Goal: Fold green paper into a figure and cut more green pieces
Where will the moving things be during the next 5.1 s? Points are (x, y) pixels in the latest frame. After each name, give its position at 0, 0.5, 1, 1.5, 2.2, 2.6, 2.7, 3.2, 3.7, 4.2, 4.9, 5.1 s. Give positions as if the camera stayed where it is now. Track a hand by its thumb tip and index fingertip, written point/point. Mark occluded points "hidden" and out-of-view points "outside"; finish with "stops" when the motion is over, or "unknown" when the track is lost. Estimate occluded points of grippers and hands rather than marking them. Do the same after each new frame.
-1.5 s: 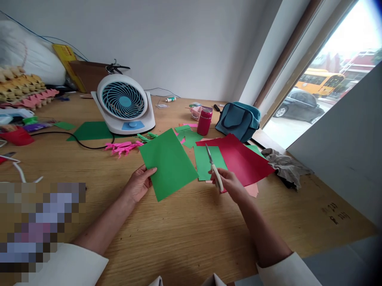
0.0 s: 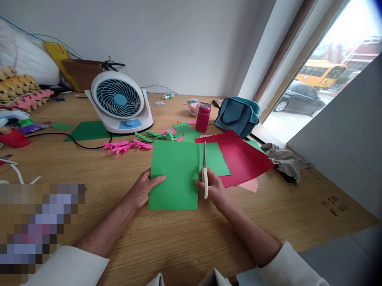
green paper sheet: (174, 174) (177, 179) (168, 167) (159, 162) (157, 164) (158, 164) (157, 164) (155, 163) (155, 164) (155, 164) (176, 179) (185, 190)
white-handled scissors: (205, 172) (206, 171) (206, 170) (196, 183) (196, 183) (196, 183) (196, 183) (196, 184) (196, 184) (198, 180) (240, 165) (238, 166)
left hand: (166, 177)/(167, 170) (173, 182)/(175, 176) (166, 172)/(165, 166) (158, 166)/(156, 163) (158, 166)/(154, 162) (158, 166)/(154, 163) (158, 166)/(154, 163) (157, 166)/(152, 162) (156, 166)/(153, 163) (156, 166)/(153, 162) (172, 183)/(174, 175) (181, 197)/(184, 185)
right hand: (194, 182)/(201, 177) (196, 180)/(202, 176) (200, 173)/(201, 177) (193, 181)/(193, 190) (190, 186)/(194, 191) (192, 186)/(194, 191) (191, 186)/(194, 191) (192, 188)/(194, 192) (193, 189)/(194, 192) (193, 182)/(196, 188) (241, 167)/(245, 170) (241, 165)/(244, 167)

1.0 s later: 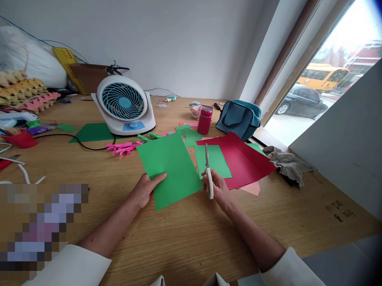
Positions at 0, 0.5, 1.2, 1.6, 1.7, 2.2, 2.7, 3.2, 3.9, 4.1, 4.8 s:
green paper sheet: (171, 169) (162, 164) (160, 165) (160, 165) (160, 166) (158, 165) (157, 166) (158, 165) (178, 181) (187, 192) (186, 189)
white-handled scissors: (208, 172) (198, 185) (198, 185) (199, 185) (199, 185) (198, 186) (198, 186) (200, 182) (242, 168) (241, 169) (245, 172)
left hand: (168, 174)/(168, 167) (161, 168)/(159, 164) (160, 168)/(157, 164) (161, 168)/(157, 165) (161, 168)/(157, 164) (159, 167)/(155, 164) (158, 168)/(156, 164) (159, 168)/(155, 164) (174, 185)/(176, 177) (183, 199)/(186, 187) (180, 190)/(182, 185)
right hand: (202, 175)/(203, 179) (196, 183)/(195, 192) (193, 188)/(196, 193) (194, 188)/(196, 194) (193, 188)/(196, 193) (194, 190)/(196, 194) (195, 191)/(196, 194) (195, 184)/(198, 190) (243, 170)/(247, 173) (243, 168)/(246, 169) (196, 186)/(195, 187)

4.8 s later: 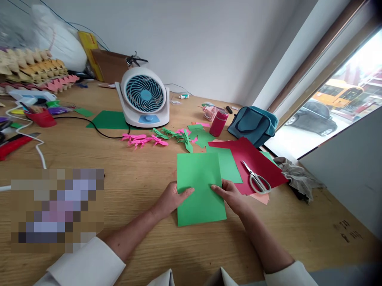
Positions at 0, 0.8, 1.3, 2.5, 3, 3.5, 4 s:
green paper sheet: (200, 188) (201, 186) (199, 186) (210, 190) (209, 190) (208, 181) (212, 189)
left hand: (195, 188)/(195, 184) (187, 182)/(188, 179) (188, 183)/(188, 174) (191, 189)/(194, 178) (196, 192)/(190, 166) (192, 184)/(187, 184) (182, 186)/(194, 187)
right hand: (212, 187)/(209, 188) (216, 180)/(215, 175) (213, 182)/(213, 175) (222, 180)/(224, 170) (223, 184)/(224, 173) (225, 181)/(233, 162) (227, 181)/(227, 175)

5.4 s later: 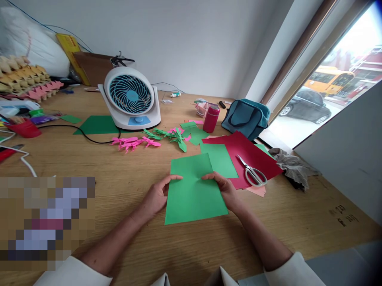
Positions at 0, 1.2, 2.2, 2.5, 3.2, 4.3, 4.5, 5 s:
green paper sheet: (195, 188) (188, 175) (188, 191) stops
left hand: (182, 193)/(183, 179) (178, 186)/(179, 177) (181, 188)/(180, 190) (178, 185)/(171, 198) (177, 186)/(175, 191) (176, 184)/(170, 192) (176, 184)/(172, 191) (176, 184)/(174, 190)
right hand: (205, 190)/(202, 181) (202, 185)/(202, 188) (205, 182)/(207, 186) (205, 181)/(209, 185) (205, 179)/(206, 183) (205, 181)/(209, 187) (206, 180)/(210, 188) (206, 180)/(214, 188)

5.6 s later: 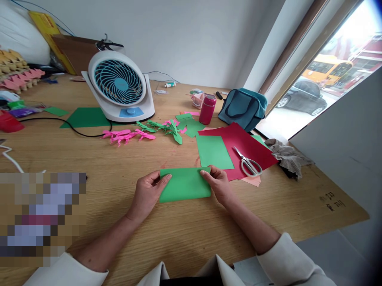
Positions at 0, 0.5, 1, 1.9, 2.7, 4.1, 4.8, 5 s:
green paper sheet: (185, 184) (185, 184) (185, 186) (184, 187) (184, 191) (183, 197) stops
left hand: (172, 176)/(168, 183) (172, 176)/(168, 184) (173, 178)/(168, 185) (172, 178)/(169, 183) (172, 181)/(167, 184) (168, 189)/(166, 185) stops
right hand: (202, 171)/(209, 179) (201, 172)/(206, 179) (200, 173)/(208, 181) (198, 175)/(204, 181) (197, 179)/(201, 183) (196, 185)/(197, 178) (196, 184)/(195, 181) (196, 185)/(195, 182)

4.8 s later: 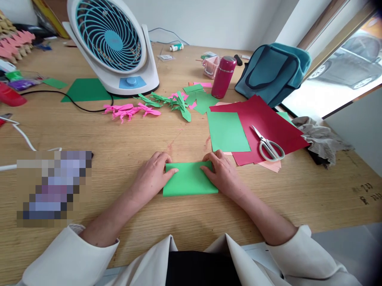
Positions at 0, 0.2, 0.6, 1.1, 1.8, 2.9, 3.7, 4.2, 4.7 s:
left hand: (175, 169)/(170, 166) (175, 169)/(171, 166) (174, 169)/(171, 167) (173, 166)/(170, 166) (172, 166)/(170, 166) (205, 202)/(201, 177) (206, 204)/(202, 178) (203, 203)/(201, 179) (204, 212)/(201, 178)
right hand: (204, 166)/(204, 163) (204, 167)/(204, 163) (204, 167)/(203, 164) (204, 167)/(204, 164) (204, 167)/(202, 164) (204, 166)/(201, 164) (207, 163)/(205, 162) (211, 176)/(202, 170) (210, 174)/(203, 173)

